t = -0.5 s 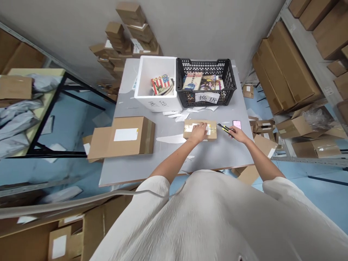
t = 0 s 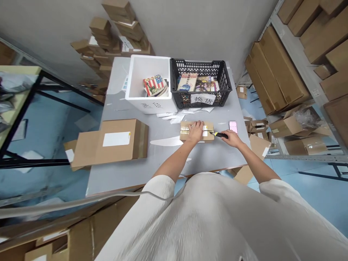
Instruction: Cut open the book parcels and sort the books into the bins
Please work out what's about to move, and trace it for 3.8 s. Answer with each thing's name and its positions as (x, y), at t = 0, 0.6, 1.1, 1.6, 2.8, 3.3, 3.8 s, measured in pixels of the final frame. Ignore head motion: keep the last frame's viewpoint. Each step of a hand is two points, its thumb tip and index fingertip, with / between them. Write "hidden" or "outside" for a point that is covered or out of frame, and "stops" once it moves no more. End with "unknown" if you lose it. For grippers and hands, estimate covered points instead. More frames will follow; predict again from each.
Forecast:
black and yellow utility knife: (219, 135) (231, 127) (210, 123) (208, 126) (212, 124) (212, 133) (220, 131)
left hand: (201, 131)/(204, 123) (202, 131)/(204, 123) (195, 138)/(195, 133) (193, 142)/(195, 140) (208, 150)/(210, 134) (202, 144)/(203, 134) (204, 143)/(204, 135)
right hand: (222, 138)/(220, 133) (230, 131)/(231, 127) (211, 127)/(210, 123) (209, 130)/(209, 126) (214, 128)/(214, 125) (212, 137)/(213, 136) (219, 132)/(221, 132)

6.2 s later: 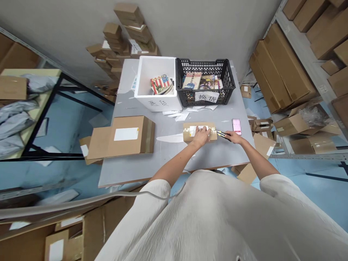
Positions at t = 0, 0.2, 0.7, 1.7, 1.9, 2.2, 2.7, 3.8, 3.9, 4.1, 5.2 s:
black and yellow utility knife: (223, 135) (227, 134) (220, 135) (228, 128) (227, 131) (228, 130) (228, 128) hidden hidden hidden (200, 144)
left hand: (207, 140)/(210, 132) (208, 135)/(209, 125) (205, 131)/(207, 122) (204, 131)/(205, 125) (202, 132)/(203, 126) (202, 135)/(202, 129) (197, 139)/(197, 133) (191, 139)/(184, 126) (191, 139)/(184, 125) (190, 139)/(183, 125) (187, 139)/(190, 132)
right hand: (223, 135)/(224, 137) (226, 135)/(228, 135) (226, 138)/(223, 133) (230, 136)/(229, 131) (226, 139)/(227, 135) (224, 140)/(225, 137) (222, 138)/(225, 135) (214, 130)/(214, 126) (214, 130)/(213, 126) (213, 131)/(213, 128) (210, 125)/(208, 119)

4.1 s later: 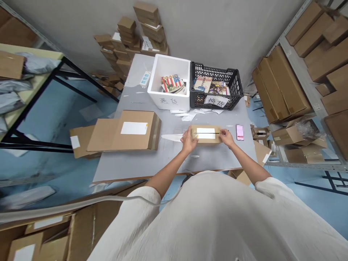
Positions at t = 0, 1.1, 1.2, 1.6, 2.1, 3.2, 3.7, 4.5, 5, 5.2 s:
left hand: (196, 139)/(192, 125) (194, 139)/(197, 132) (194, 139)/(197, 132) (197, 147)/(199, 145) (197, 150)/(206, 141) (196, 146)/(195, 124) stops
right hand: (220, 134)/(219, 131) (217, 128)/(215, 122) (216, 126)/(215, 122) (215, 128)/(214, 123) (210, 133)/(214, 124) (227, 133)/(231, 125) (223, 131)/(221, 122) (199, 139)/(196, 139) stops

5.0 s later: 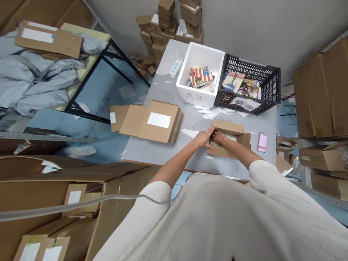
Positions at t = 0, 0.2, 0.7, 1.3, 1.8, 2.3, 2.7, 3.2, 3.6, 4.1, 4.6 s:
small cardboard parcel box: (227, 139) (227, 140) (226, 139) (225, 139) (223, 136) (221, 135) (221, 135) (224, 135) (225, 134) (221, 125) (207, 114)
translucent white wrapping sheet: (230, 138) (230, 137) (228, 137) (238, 124) (267, 124) (247, 144) (246, 147) stops
left hand: (213, 149)/(215, 126) (213, 148)/(215, 126) (213, 148)/(215, 125) (212, 147)/(213, 133) (212, 147)/(208, 137) (210, 146)/(213, 135) (211, 146)/(214, 136) (208, 138)/(200, 126) (212, 153)/(213, 135) (209, 141)/(208, 124) (197, 128)/(193, 111)
right hand: (217, 142)/(213, 141) (215, 141)/(211, 140) (218, 140)/(218, 140) (249, 128)/(252, 125) (274, 134)/(275, 134) (249, 148)/(249, 150) (243, 158)/(245, 162) (243, 151)/(240, 135) (241, 149)/(236, 140) (237, 139)/(235, 135) (217, 124)/(217, 123)

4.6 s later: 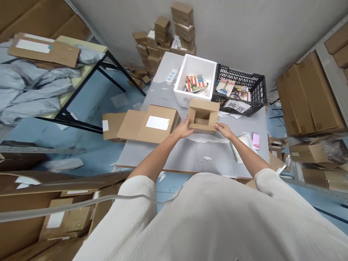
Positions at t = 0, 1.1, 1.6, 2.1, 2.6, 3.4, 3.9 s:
translucent white wrapping sheet: (242, 147) (240, 147) (235, 149) (237, 148) (242, 149) (236, 152) (235, 152)
left hand: (194, 130)/(189, 114) (230, 151)/(235, 145) (233, 159)/(233, 152) (235, 152)/(235, 145) (226, 150)/(225, 151) (228, 156)/(228, 149) (226, 153)/(227, 149)
right hand: (213, 125)/(213, 124) (247, 149)/(247, 146) (244, 153)/(242, 151) (242, 150)/(240, 148) (230, 150)/(228, 149) (241, 152)/(242, 149) (243, 150)/(243, 149)

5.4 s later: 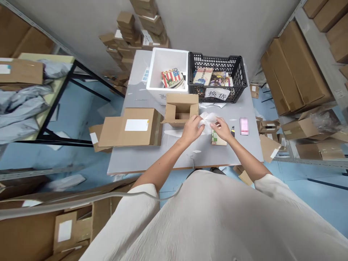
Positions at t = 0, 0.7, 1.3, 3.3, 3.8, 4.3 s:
translucent white wrapping sheet: (208, 122) (184, 109) (184, 115) (185, 111) stops
small green and cream book: (219, 137) (219, 137) (219, 137) (219, 134) (219, 138) (224, 126)
left hand: (202, 124)/(203, 123) (180, 111)/(182, 112) (180, 116)/(183, 115) (215, 137)/(212, 130) (216, 135)/(213, 134) (218, 127)/(219, 124)
right hand: (210, 123)/(210, 119) (185, 113)/(186, 108) (187, 118)/(184, 114) (222, 135)/(222, 131) (223, 136)/(225, 131) (234, 120)/(229, 123)

